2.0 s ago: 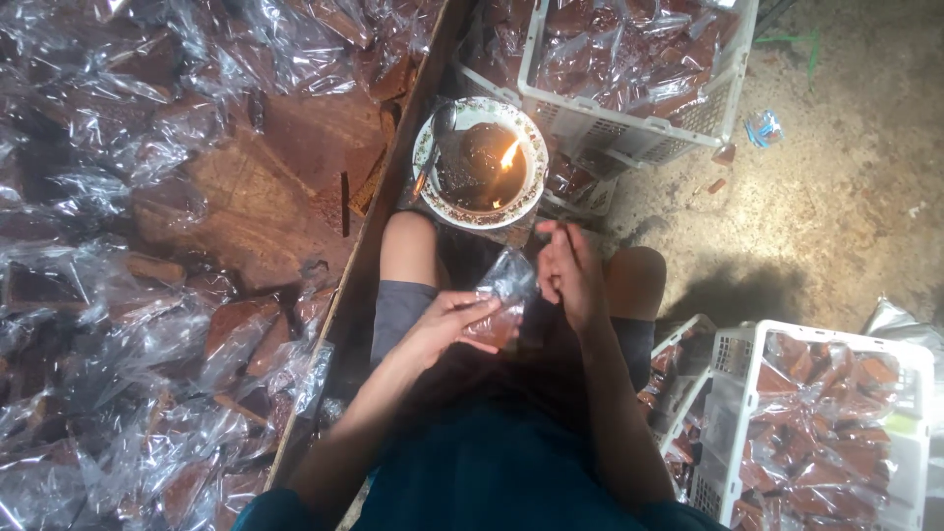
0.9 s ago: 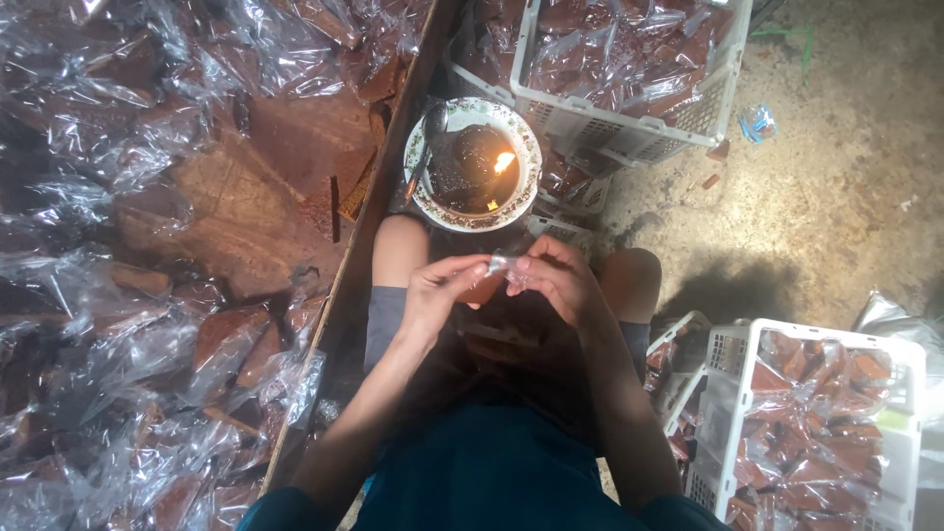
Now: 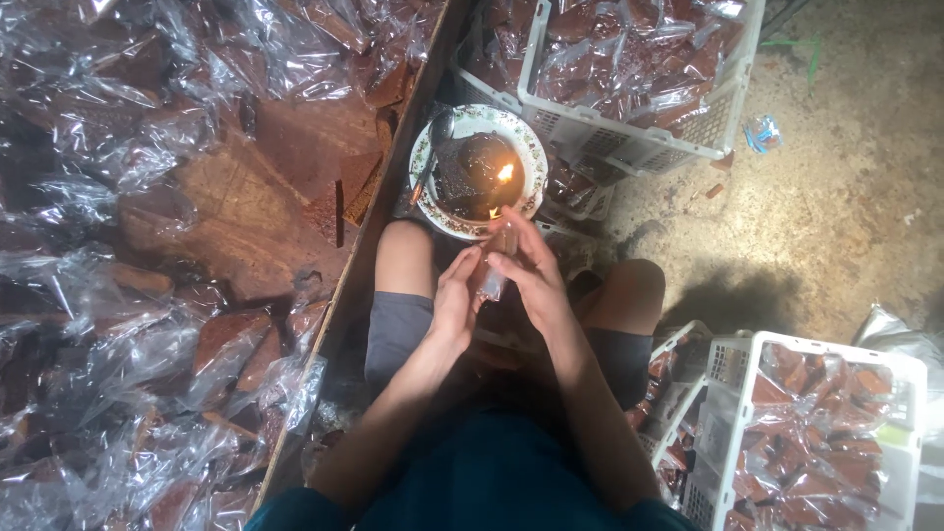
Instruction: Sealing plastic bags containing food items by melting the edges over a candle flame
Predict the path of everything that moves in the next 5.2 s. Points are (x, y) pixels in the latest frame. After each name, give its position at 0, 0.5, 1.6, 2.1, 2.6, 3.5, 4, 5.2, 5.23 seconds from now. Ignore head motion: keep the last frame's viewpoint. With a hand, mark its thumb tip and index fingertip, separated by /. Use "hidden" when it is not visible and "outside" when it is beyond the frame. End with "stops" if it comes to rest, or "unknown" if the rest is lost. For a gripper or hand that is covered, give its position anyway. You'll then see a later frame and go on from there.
clear bag with brown food piece: hidden (328, 73) (493, 292) (504, 328) (497, 298) (496, 251) (498, 271) hidden hidden
left hand: (476, 254)/(484, 250) (331, 102)/(311, 50) (504, 311)/(498, 287) (506, 343)/(506, 338) (495, 318)/(494, 318) (482, 238)/(497, 246) (476, 263)/(485, 261) (460, 289)/(441, 273) (462, 293)/(446, 277)
right hand: (485, 257)/(497, 211) (534, 291)/(534, 280) (504, 276)/(525, 278) (505, 296)/(495, 303) (529, 272)/(525, 234) (500, 216)/(491, 219) (485, 262)/(500, 213) (475, 305)/(481, 276) (481, 306)/(484, 274)

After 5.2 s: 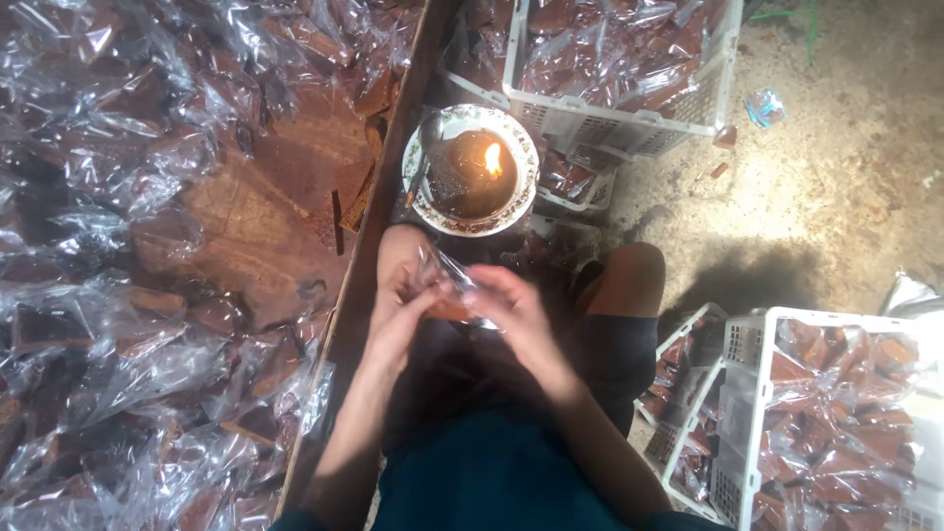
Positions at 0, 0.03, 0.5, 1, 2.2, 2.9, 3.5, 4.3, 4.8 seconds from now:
clear bag with brown food piece: (450, 289) (455, 293) (500, 338) (496, 317) (483, 248) hidden hidden hidden hidden
clear bag with brown food piece: hidden hidden hidden hidden hidden hidden (227, 332) (488, 303) (484, 286)
left hand: (449, 284)/(432, 270) (452, 288)/(437, 273) (505, 367)/(513, 344) (493, 329)/(493, 316) (462, 251)/(470, 250) (283, 370)/(286, 311) (260, 298)/(220, 303) (482, 306)/(463, 278) (481, 287)/(485, 288)
right hand: (466, 299)/(471, 270) (472, 299)/(474, 268) (488, 323)/(493, 307) (517, 324)/(509, 322) (490, 219)/(483, 218) (534, 290)/(526, 278) (514, 310)/(506, 305) (516, 273)/(508, 268) (493, 305)/(503, 267)

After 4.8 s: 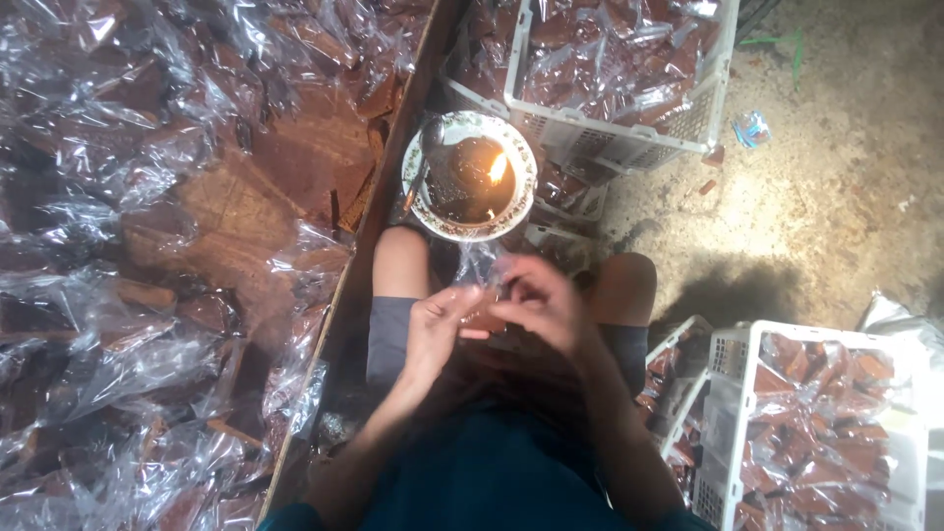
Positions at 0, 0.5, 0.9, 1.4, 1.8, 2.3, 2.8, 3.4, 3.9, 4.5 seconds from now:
clear bag with brown food piece: (481, 292) (497, 306) (485, 314) (480, 287) (500, 271) (502, 226) (482, 280) hidden hidden hidden
clear bag with brown food piece: (311, 263) (311, 263) (311, 263) (311, 263) (311, 263) (311, 263) (311, 263) (314, 267) (339, 271) (465, 284)
left hand: (478, 293)/(482, 294) (499, 332)/(495, 316) (486, 325)/(482, 324) (476, 287)/(472, 273) (468, 259)/(490, 282) (446, 237)/(475, 253) (462, 265)/(479, 253) (339, 286)/(313, 250) (385, 276)/(347, 261) (479, 287)/(456, 275)
right hand: (490, 311)/(501, 274) (522, 299)/(527, 291) (514, 321)/(503, 324) (516, 274)/(533, 267) (495, 249)/(483, 254) (503, 213)/(491, 225) (482, 257)/(491, 216) (511, 288)/(526, 272) (458, 321)/(462, 285) (478, 295)/(489, 295)

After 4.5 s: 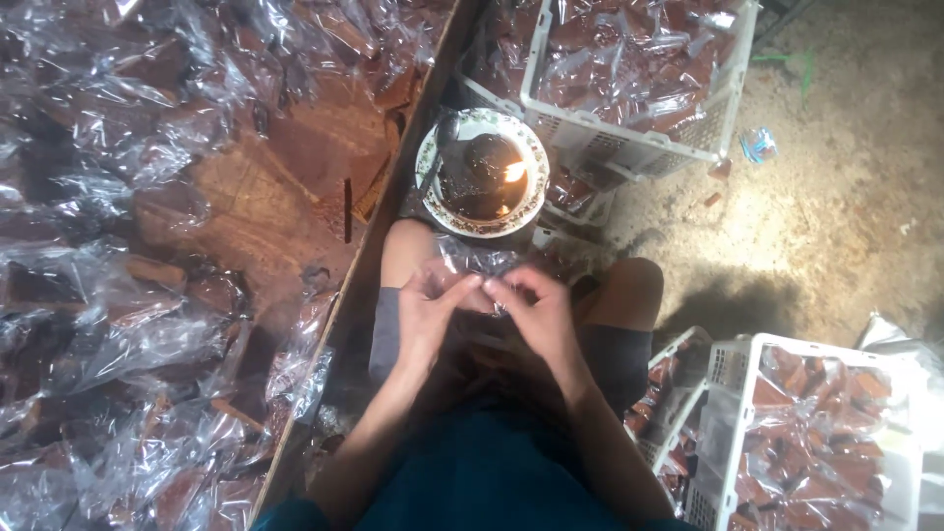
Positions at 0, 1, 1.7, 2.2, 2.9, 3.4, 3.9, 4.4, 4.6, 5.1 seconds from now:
clear bag with brown food piece: (472, 277) (500, 343) (493, 309) (488, 253) (483, 250) hidden hidden hidden hidden hidden
bunch of bagged brown food pieces: hidden hidden hidden hidden (78, 363) (78, 363) (81, 355) (255, 176) (270, 159) (264, 166)
clear bag with brown food piece: hidden hidden hidden hidden hidden hidden hidden hidden (220, 205) (471, 287)
left hand: (485, 280)/(463, 268) (495, 344)/(501, 342) (489, 318)/(492, 312) (478, 250)/(479, 248) (472, 252)/(486, 248) (150, 257)/(105, 242) outside/(7, 336) (229, 174)/(160, 191) (252, 194)/(184, 191) (449, 286)/(454, 240)
right hand: (484, 289)/(494, 290) (504, 314)/(488, 301) (517, 324)/(499, 305) (522, 249)/(512, 229) (479, 251)/(493, 213) (536, 286)/(539, 263) (534, 312)/(531, 301) (529, 323)/(524, 313) (530, 326)/(525, 316) (503, 315)/(490, 264)

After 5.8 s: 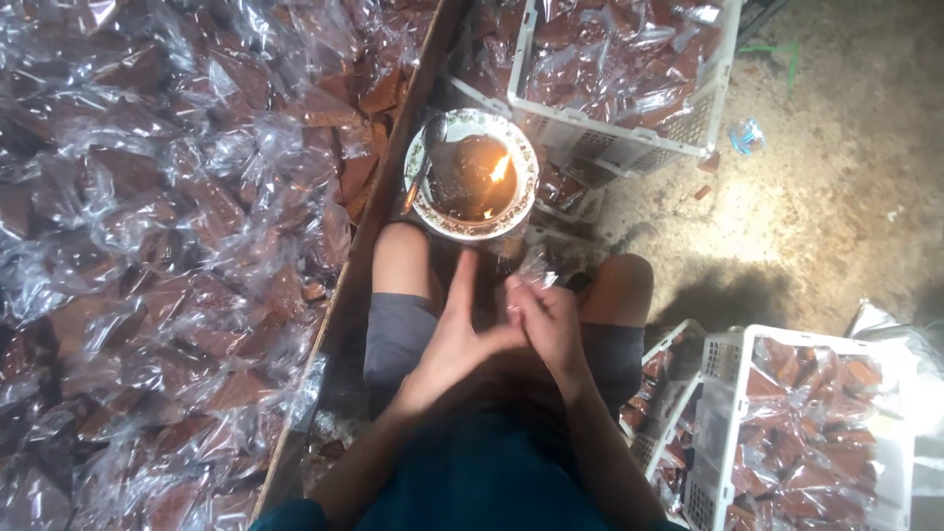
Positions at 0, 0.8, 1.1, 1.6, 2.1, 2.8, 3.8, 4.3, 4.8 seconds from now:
clear bag with brown food piece: (524, 292) (503, 304) (490, 325) (485, 294) (499, 233) (490, 287) hidden hidden hidden
clear bag with brown food piece: hidden hidden hidden hidden hidden hidden (494, 272) (491, 298) (497, 299)
left hand: (515, 334)/(480, 264) (497, 319)/(495, 313) (487, 319)/(487, 333) (476, 291)/(477, 275) (476, 264)/(502, 280) (479, 243)/(478, 207) (481, 286)/(440, 250) (483, 311)/(490, 311) (498, 308)/(505, 311)
right hand: (510, 285)/(508, 314) (540, 278)/(540, 264) (522, 352)/(502, 345) (522, 280)/(524, 275) (504, 207)/(492, 213) (482, 265)/(488, 230) (483, 273)/(472, 270) (499, 272)/(503, 279) (513, 266)/(513, 278)

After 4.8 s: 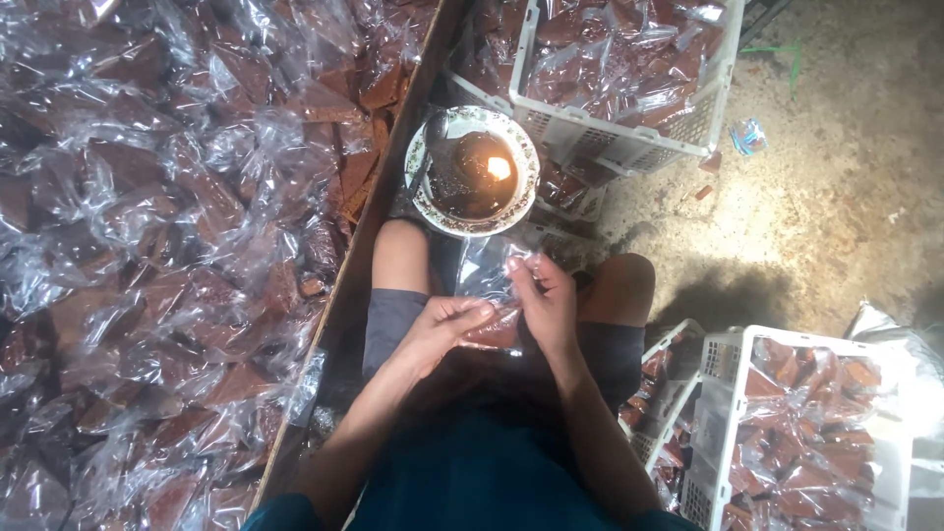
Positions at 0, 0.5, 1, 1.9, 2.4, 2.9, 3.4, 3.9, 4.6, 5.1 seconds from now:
clear bag with brown food piece: (493, 295) (489, 317) (459, 255) (483, 279) (515, 272) hidden hidden hidden hidden hidden
clear plastic bag: hidden hidden hidden (304, 168) (304, 168) (385, 186) hidden hidden hidden hidden
clear bag with brown food piece: hidden hidden hidden hidden hidden hidden (280, 171) (498, 292) (496, 312) (485, 316)
left hand: (494, 304)/(500, 307) (489, 339)/(490, 330) (446, 257)/(449, 255) (466, 262)/(479, 258) (335, 190)/(296, 170) (368, 192)/(369, 203) (306, 187)/(295, 170) (477, 292)/(457, 250) (495, 337)/(510, 329) (478, 270)/(496, 274)
right hand: (509, 262)/(508, 274) (515, 312)/(510, 316) (512, 266)/(507, 248) (483, 251)/(490, 219) (521, 295)/(534, 275) (469, 313)/(470, 284) (482, 332)/(476, 317) (500, 286)/(496, 263) (506, 311)/(474, 271) (458, 318)/(467, 303)

